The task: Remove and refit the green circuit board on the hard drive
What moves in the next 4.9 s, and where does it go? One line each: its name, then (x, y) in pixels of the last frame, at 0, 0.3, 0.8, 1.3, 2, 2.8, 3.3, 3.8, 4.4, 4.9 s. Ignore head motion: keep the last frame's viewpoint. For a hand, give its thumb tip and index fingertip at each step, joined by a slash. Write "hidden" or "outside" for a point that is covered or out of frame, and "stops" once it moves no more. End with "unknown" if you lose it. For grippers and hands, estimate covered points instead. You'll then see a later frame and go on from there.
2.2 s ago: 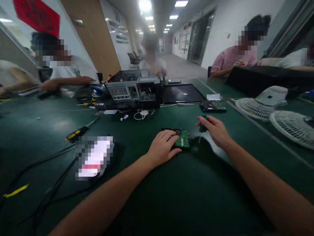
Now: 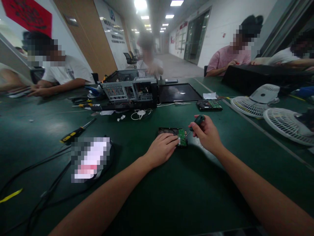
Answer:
dark green-handled screwdriver: (195, 124) (196, 124) (196, 124) (195, 124) (195, 128) (191, 135) (192, 136) (180, 140) (186, 140) (185, 139)
hard drive with green circuit board: (173, 137) (172, 137) (172, 136) (174, 138) (174, 140) (169, 150) (169, 149) (169, 150) (166, 154) (166, 155)
left hand: (175, 147)/(181, 140) (175, 147)/(181, 140) (175, 149)/(182, 140) (176, 149)/(180, 140) (175, 153)/(180, 141) (171, 162)/(174, 147) (171, 162)/(173, 147) (170, 163)/(172, 148) (166, 168)/(170, 152) (162, 170)/(168, 153)
right hand: (192, 124)/(194, 117) (192, 123)/(194, 117) (192, 122)/(195, 118) (190, 123)/(195, 119) (188, 128)/(193, 120) (186, 130)/(191, 122) (184, 133)/(192, 123) (187, 132)/(178, 126) (193, 131)/(184, 132) (193, 129)/(182, 131)

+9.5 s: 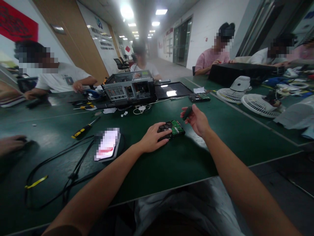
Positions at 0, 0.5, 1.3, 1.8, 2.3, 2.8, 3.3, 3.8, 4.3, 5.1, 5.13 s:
right hand: (194, 104)/(185, 109) (190, 107)/(185, 110) (192, 106)/(182, 110) (191, 108)/(184, 109) (195, 106)/(185, 111) (190, 109)/(185, 109) (191, 108)/(184, 110) (190, 109)/(187, 111) stops

